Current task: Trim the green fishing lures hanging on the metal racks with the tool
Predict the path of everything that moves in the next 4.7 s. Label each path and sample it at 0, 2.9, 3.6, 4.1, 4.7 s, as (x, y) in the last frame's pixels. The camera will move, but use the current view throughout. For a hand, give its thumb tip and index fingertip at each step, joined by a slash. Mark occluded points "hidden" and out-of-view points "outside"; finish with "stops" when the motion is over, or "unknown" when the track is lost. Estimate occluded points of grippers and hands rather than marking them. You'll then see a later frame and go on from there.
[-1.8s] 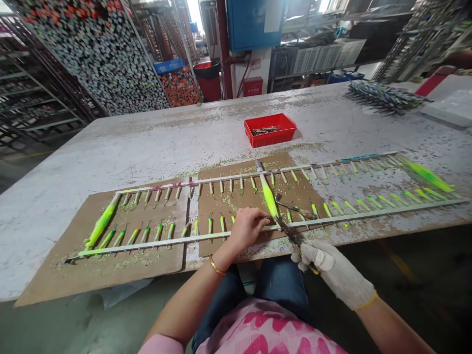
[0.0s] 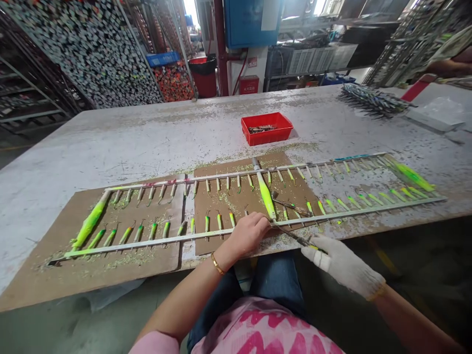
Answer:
metal pliers with yellow handles: (301, 241) (328, 240) (271, 248) (274, 246) (279, 243)
left hand: (269, 226)/(266, 229) (242, 219)/(230, 217) (245, 231)/(244, 231) stops
right hand: (300, 247)/(309, 256) (320, 253)/(308, 251) (271, 254)/(273, 262) (273, 253)/(282, 257) (286, 248)/(292, 251)

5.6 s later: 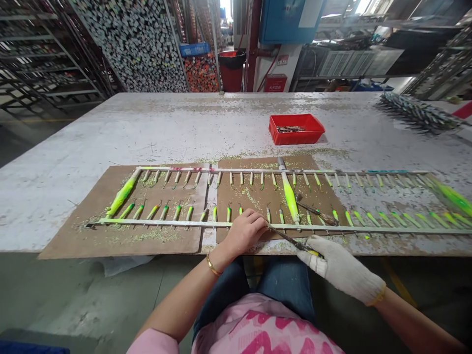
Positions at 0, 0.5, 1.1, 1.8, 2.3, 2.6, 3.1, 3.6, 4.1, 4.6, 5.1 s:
metal pliers with yellow handles: (298, 245) (301, 243) (304, 221) (295, 239) (298, 237) (296, 237) (298, 244) (299, 229) (313, 228) (297, 236) (283, 236)
left hand: (268, 227)/(266, 230) (269, 226)/(267, 226) (268, 225)/(266, 225) (267, 226)/(268, 223) (268, 226)/(266, 224) (268, 226)/(267, 225) (267, 225)/(265, 224) (267, 223)/(265, 223) (264, 219)/(263, 219) (250, 216)/(240, 214) (249, 221)/(252, 221)
right hand: (297, 250)/(300, 255) (301, 248)/(309, 255) (306, 231)/(314, 240) (300, 244)/(309, 258) (300, 244)/(311, 256) (301, 244)/(304, 253) (298, 246)/(308, 257) (303, 237)/(311, 247) (314, 236)/(319, 246) (302, 247)/(305, 255) (287, 247)/(295, 255)

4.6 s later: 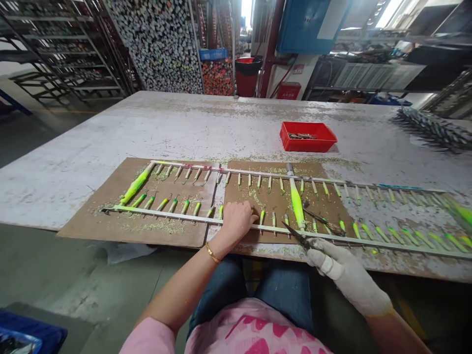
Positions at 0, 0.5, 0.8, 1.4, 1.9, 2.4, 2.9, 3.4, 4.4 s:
metal pliers with yellow handles: (303, 241) (289, 239) (281, 241) (288, 243) (284, 236) (288, 233) (287, 232) (286, 229) (283, 238)
left hand: (256, 217)/(246, 213) (255, 221)/(258, 222) stops
right hand: (307, 251)/(310, 261) (293, 249)/(300, 260) (284, 245)/(290, 261) (291, 246)/(296, 253) (287, 242)/(294, 252) (291, 239)/(299, 249) (291, 238)/(297, 245) (292, 236)/(300, 242) (284, 245)/(297, 257)

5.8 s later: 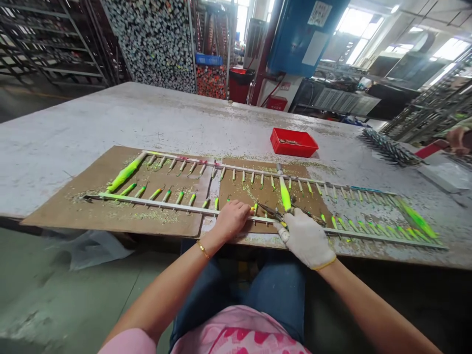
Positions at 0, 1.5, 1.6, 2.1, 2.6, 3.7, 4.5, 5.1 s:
metal pliers with yellow handles: (275, 215) (277, 235) (276, 233) (275, 228) (282, 239) (276, 240) (253, 230) (260, 230)
left hand: (251, 213)/(246, 216) (250, 213)/(248, 214) (249, 213)/(248, 214) (248, 214)/(248, 215) (251, 219)/(248, 218) (235, 206)/(232, 204) (236, 216)/(238, 213) (242, 218)/(239, 219)
right hand: (282, 224)/(288, 229) (278, 242)/(279, 250) (279, 239)/(280, 250) (279, 236)/(278, 240) (282, 243)/(282, 244) (278, 250)/(270, 248) (255, 234)/(262, 250) (264, 237)/(273, 248)

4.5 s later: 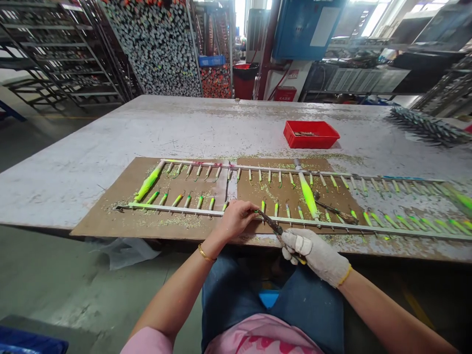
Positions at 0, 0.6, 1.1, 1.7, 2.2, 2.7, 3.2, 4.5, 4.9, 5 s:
metal pliers with yellow handles: (277, 229) (284, 229) (286, 223) (289, 225) (288, 222) (289, 213) (287, 215) (301, 216) (294, 226) (294, 226)
left hand: (257, 215)/(258, 212) (262, 217)/(260, 218) (260, 215)/(258, 216) (260, 213)/(256, 215) (260, 216)/(259, 218) (263, 214)/(260, 216) (262, 212)/(260, 213) (252, 203)/(248, 201) (243, 205)/(237, 199) (242, 203)/(239, 198)
right hand: (281, 234)/(289, 250) (289, 236)/(299, 247) (288, 228)/(301, 238) (292, 233)/(303, 243) (291, 228)/(300, 234) (294, 220)/(303, 224) (297, 222)/(304, 228) (305, 225)/(309, 230) (296, 233)/(305, 244) (296, 234)/(306, 245)

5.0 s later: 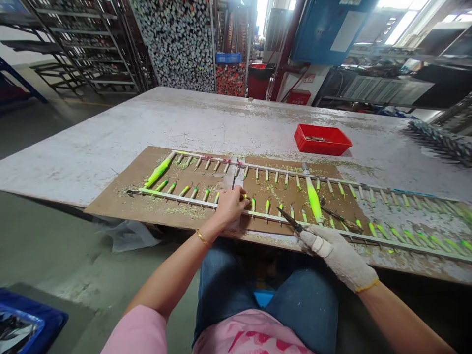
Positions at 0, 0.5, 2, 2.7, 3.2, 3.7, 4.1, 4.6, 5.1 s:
metal pliers with yellow handles: (296, 226) (280, 220) (270, 218) (274, 208) (289, 209) (298, 204) (285, 212) (280, 221) (278, 221)
left hand: (246, 200)/(244, 195) (251, 208)/(253, 206) (249, 207)/(250, 207) (251, 206)/(253, 209) (250, 205)/(253, 207) (250, 205)/(250, 204) (248, 204)/(249, 202) (249, 207)/(251, 207) (251, 209)/(253, 209)
right hand: (298, 234)/(307, 247) (282, 227)/(293, 240) (272, 225)/(285, 237) (280, 217)/(288, 222) (289, 213)/(299, 222) (297, 218)/(287, 220) (283, 225)/(279, 229) (278, 230)/(289, 237) (276, 229)/(289, 236)

